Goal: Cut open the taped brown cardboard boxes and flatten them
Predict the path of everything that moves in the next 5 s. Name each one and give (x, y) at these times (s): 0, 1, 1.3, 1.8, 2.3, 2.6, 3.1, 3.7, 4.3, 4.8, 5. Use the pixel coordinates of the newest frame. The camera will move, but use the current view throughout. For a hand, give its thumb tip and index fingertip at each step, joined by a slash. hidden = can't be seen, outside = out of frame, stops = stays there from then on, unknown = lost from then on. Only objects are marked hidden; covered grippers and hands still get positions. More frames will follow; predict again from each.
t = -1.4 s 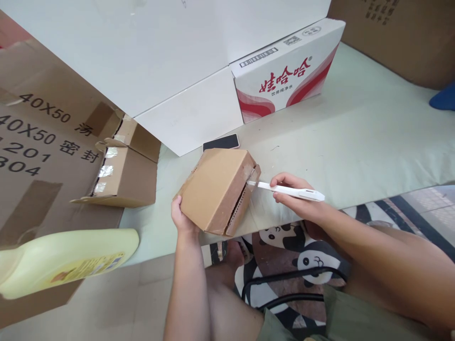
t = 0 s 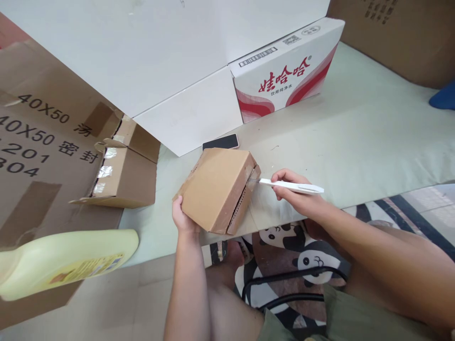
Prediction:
white utility knife: (290, 186) (290, 187) (288, 189) (288, 190) (288, 190) (286, 192) (286, 196) (282, 198) stops
right hand: (272, 188)/(273, 186) (272, 191)/(273, 187) (272, 193)/(272, 188) (271, 193)/(271, 188) (271, 194)/(271, 189) (270, 195)/(270, 190) (269, 197)/(270, 192) (267, 200)/(268, 195) stops

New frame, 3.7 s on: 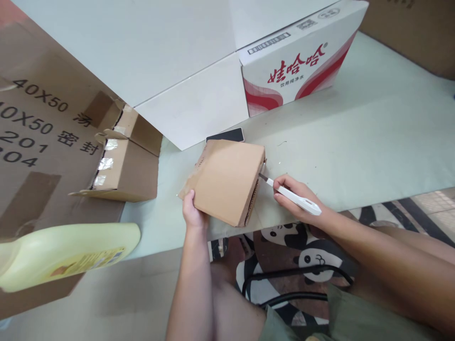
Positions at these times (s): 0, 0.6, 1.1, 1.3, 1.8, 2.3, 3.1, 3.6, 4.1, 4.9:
white utility knife: (291, 195) (292, 195) (291, 196) (290, 196) (290, 196) (290, 196) (295, 190) (301, 187) (306, 184) (297, 192)
right hand: (275, 197)/(276, 192) (275, 197)/(276, 192) (274, 197)/(275, 192) (274, 197)/(276, 192) (275, 197)/(276, 193) (274, 197)/(275, 192) (276, 192)/(277, 186) (287, 182)/(276, 185) (290, 180)/(291, 185) (279, 190)/(277, 200)

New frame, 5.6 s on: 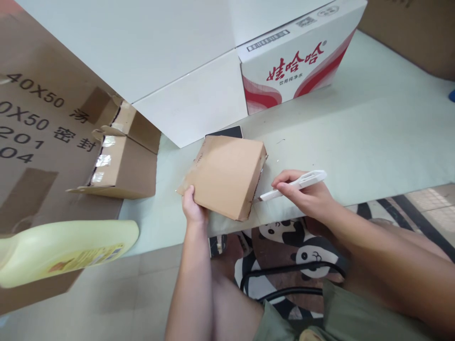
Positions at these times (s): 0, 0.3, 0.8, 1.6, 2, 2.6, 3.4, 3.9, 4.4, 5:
white utility knife: (292, 186) (291, 185) (295, 184) (287, 185) (309, 187) (285, 186) (289, 181) (291, 182) (308, 171) (298, 176)
brown cardboard box with printed tape seam: (124, 168) (124, 168) (124, 168) (124, 168) (124, 168) (124, 168) (124, 168) (124, 168) (124, 168) (120, 192)
right hand: (273, 184)/(272, 193) (272, 184)/(273, 193) (277, 179)/(277, 192) (271, 184)/(272, 193) (288, 179)/(297, 196) (271, 187)/(272, 191) (274, 182)/(273, 187) (276, 188)/(277, 191) (289, 166)/(289, 176) (282, 173)/(283, 180)

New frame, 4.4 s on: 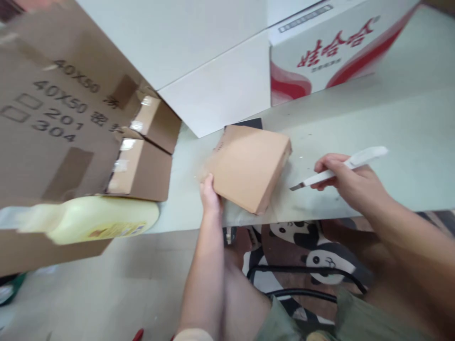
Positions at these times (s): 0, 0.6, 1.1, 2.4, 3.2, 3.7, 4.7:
white utility knife: (340, 168) (325, 173) (329, 171) hidden outside outside (441, 139)
brown cardboard box with printed tape seam: (141, 170) (145, 173) (146, 170) outside outside (381, 143) (405, 135)
left hand: (210, 173)/(215, 167) (143, 169)/(130, 165) (151, 172)/(123, 161) outside (416, 164)/(386, 169) (300, 131)/(291, 105) (354, 188)/(343, 152)
right hand: (317, 161)/(316, 172) (307, 169)/(306, 177) (311, 168)/(308, 176) unknown

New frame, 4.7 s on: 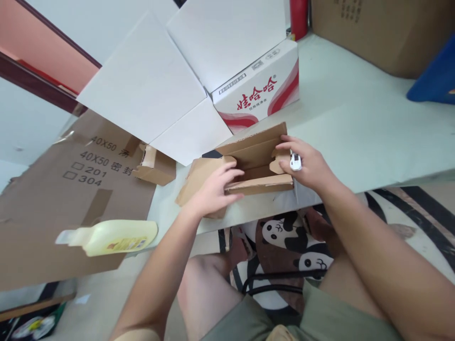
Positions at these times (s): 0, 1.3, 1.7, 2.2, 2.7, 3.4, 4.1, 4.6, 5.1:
white utility knife: (295, 160) (331, 155) (294, 162) (296, 161) (291, 166) (280, 174) (332, 171) (322, 182) (316, 188)
brown cardboard box with printed tape seam: (256, 166) (235, 188) (253, 185) (256, 184) (256, 185) (250, 186) (250, 181) stops
left hand: (244, 198)/(245, 175) (206, 197)/(231, 182) (229, 186)/(247, 181) (230, 185)/(251, 181) (229, 188)/(245, 182) (225, 190)/(242, 180) stops
right hand: (279, 164)/(275, 153) (310, 140)/(301, 147) (283, 161)/(274, 154) (277, 162)/(274, 154) (278, 164)/(270, 160) (270, 170)/(260, 169) (311, 163)/(302, 176) (300, 173)/(295, 188) (289, 185)/(289, 199)

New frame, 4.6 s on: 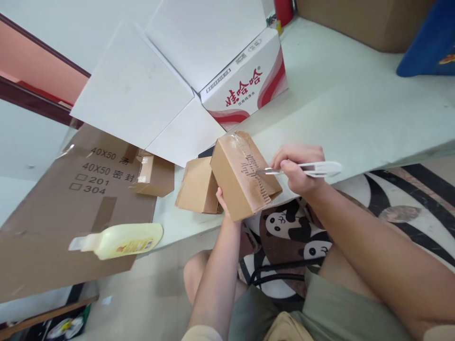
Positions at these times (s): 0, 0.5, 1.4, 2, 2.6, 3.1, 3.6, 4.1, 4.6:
white utility knife: (303, 170) (297, 177) (286, 189) (288, 185) (301, 133) hidden hidden hidden hidden
brown cardboard box with printed tape seam: (245, 176) (244, 176) (243, 177) (243, 177) (244, 176) (248, 166) (250, 161) stops
left hand: (220, 186)/(236, 176) (219, 187)/(234, 176) (219, 188)/(236, 174) (219, 187)/(236, 175) (220, 186)/(236, 177) (238, 172)/(241, 168) (268, 191)/(235, 158) (251, 180)/(233, 164) (251, 180)/(235, 164)
right hand: (281, 164)/(279, 178) (272, 176)/(274, 190) (263, 188)/(276, 196) (264, 185)/(277, 196) (289, 144)/(288, 143) (263, 159)/(255, 143) (258, 183)/(247, 152) (262, 175)/(251, 150) (267, 169)/(257, 144)

